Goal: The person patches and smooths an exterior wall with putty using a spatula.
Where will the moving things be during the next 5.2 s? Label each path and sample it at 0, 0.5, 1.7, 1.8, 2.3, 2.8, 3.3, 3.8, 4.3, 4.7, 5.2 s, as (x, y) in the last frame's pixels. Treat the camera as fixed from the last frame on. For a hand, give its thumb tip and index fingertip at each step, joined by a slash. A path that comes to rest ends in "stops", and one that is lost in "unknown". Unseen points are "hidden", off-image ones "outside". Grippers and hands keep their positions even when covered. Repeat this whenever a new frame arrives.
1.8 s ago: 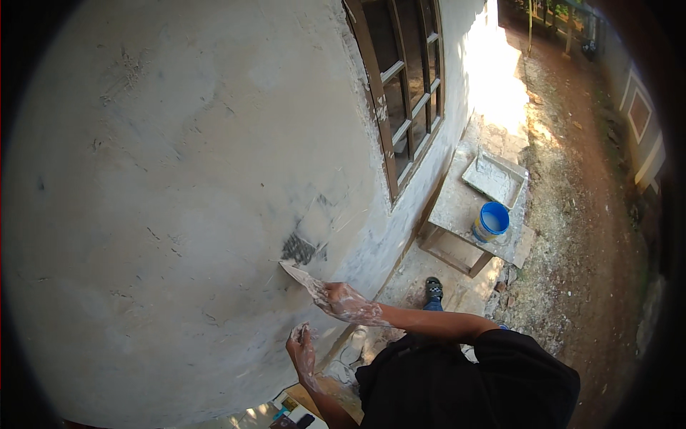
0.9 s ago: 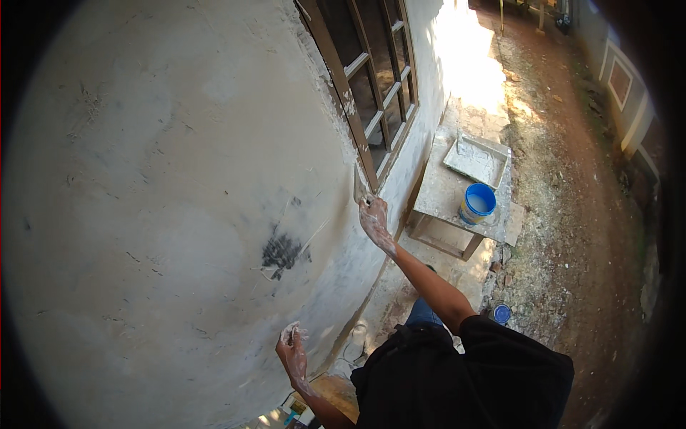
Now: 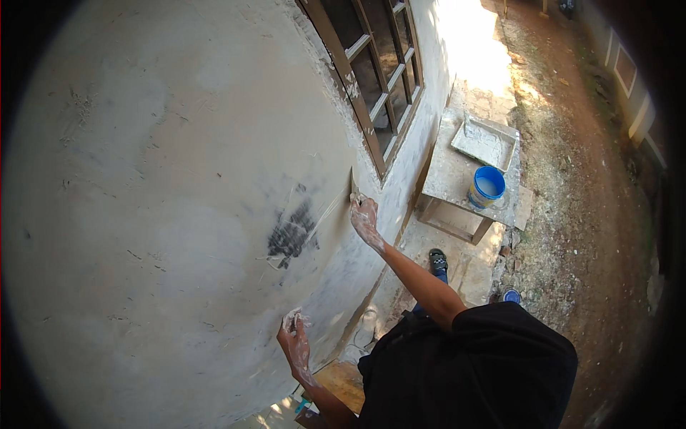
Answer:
putty-covered spatula: (355, 190) (323, 229) (356, 202) (345, 211) (312, 236) (288, 268) (301, 240) (305, 224) (334, 220) (288, 279) (285, 273)
left hand: (299, 318)/(300, 312) (304, 318)/(305, 312) (301, 322)/(303, 317) (301, 323)/(303, 319) (304, 322)/(306, 317) (309, 322)/(311, 321) (301, 321)/(302, 315) stops
right hand: (353, 201)/(355, 201) (320, 258)/(322, 246) (354, 211)/(356, 216) (340, 222)/(343, 227) (310, 268)/(309, 252) (295, 301)/(295, 294) (299, 276)/(300, 270) (305, 253)/(308, 250) (331, 245)/(334, 243) (301, 299)/(303, 290) (299, 293)/(297, 286)

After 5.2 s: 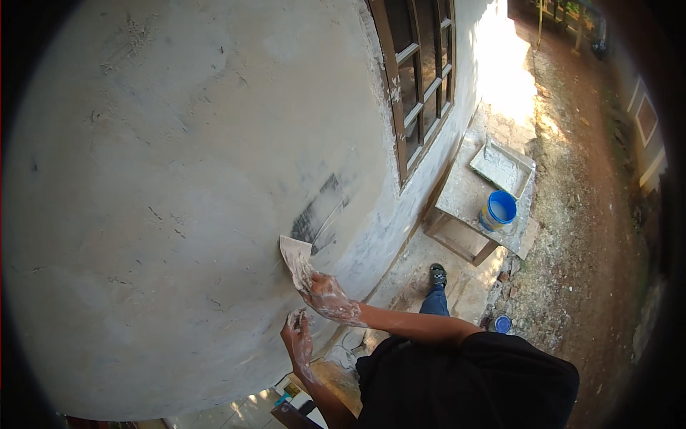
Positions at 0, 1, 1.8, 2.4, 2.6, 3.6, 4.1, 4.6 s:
putty-covered spatula: (298, 263) (341, 202) (295, 260) (311, 237) (304, 272) (312, 225) (358, 176) (377, 178)
left hand: (303, 318)/(304, 312) (298, 319)/(297, 312) (292, 311)/(290, 304) (291, 311)/(291, 304) (291, 310)/(291, 304) (290, 311)/(290, 304) (294, 311)/(293, 304) (295, 305)/(296, 298)
right hand: (308, 285)/(308, 278) (336, 234)/(339, 229) (303, 286)/(303, 280) (307, 265)/(313, 264) (315, 295)/(317, 289) (313, 255)/(313, 248) (353, 201)/(355, 199) (370, 198)/(370, 195)

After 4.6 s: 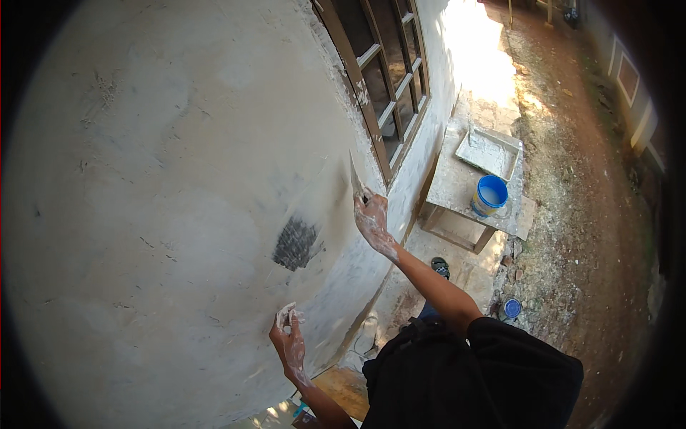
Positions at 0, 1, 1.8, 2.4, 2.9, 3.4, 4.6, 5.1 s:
putty-covered spatula: (357, 182) (273, 288) (272, 286) (308, 236) (376, 167) (324, 261) (284, 286) (339, 181)
left hand: (293, 315)/(294, 308) (287, 321)/(287, 315) (292, 322)/(292, 316) (292, 324)/(292, 318) (292, 325)/(292, 319) (286, 322)/(286, 316) (288, 328)/(286, 322) (304, 322)/(303, 316)
right hand: (352, 203)/(353, 200) (294, 308)/(292, 300) (294, 299)/(294, 290) (307, 267)/(304, 255) (373, 185)/(378, 184) (326, 281)/(326, 274) (294, 310)/(298, 305) (340, 210)/(342, 208)

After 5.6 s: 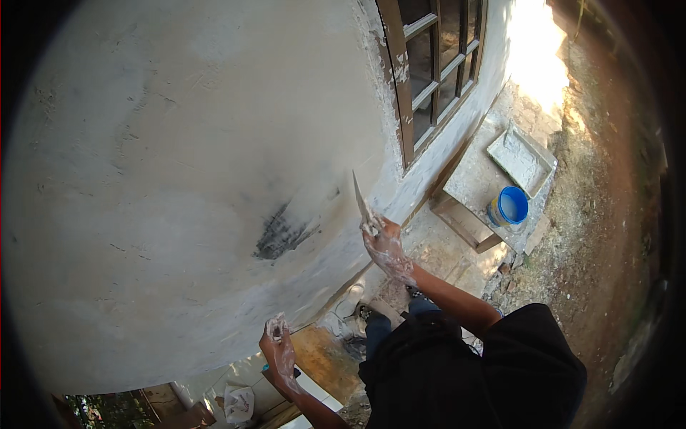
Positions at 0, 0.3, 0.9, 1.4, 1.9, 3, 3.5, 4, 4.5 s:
putty-covered spatula: (363, 207) (363, 169) (304, 223) (323, 253) (288, 268) (292, 244) (292, 221) (345, 223) (337, 243)
left hand: (283, 328)/(281, 319) (281, 312)/(280, 303) (270, 318)/(270, 309) (264, 324)/(266, 316) (264, 322)/(267, 314) (265, 315)/(269, 308) stops
right hand: (361, 232)/(359, 219) (356, 191)/(359, 187) (300, 249)/(305, 246) (316, 273)/(324, 270) (292, 288)/(298, 283) (290, 265)/(295, 257) (289, 250)/(294, 247) (336, 240)/(340, 241) (328, 262)/(332, 257)

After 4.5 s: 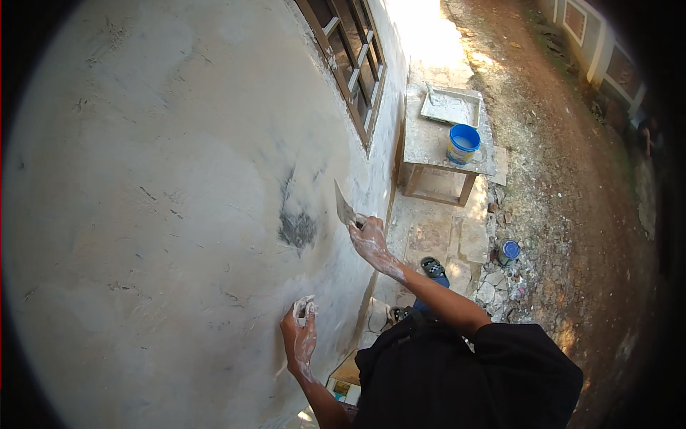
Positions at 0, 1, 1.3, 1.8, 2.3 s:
putty-covered spatula: (344, 208) (296, 256) (316, 179) (347, 191) (322, 240)
right hand: (345, 228)/(346, 225) (313, 280)/(311, 272) (320, 209)/(323, 207) (348, 207)/(350, 205) (328, 258)/(324, 246)

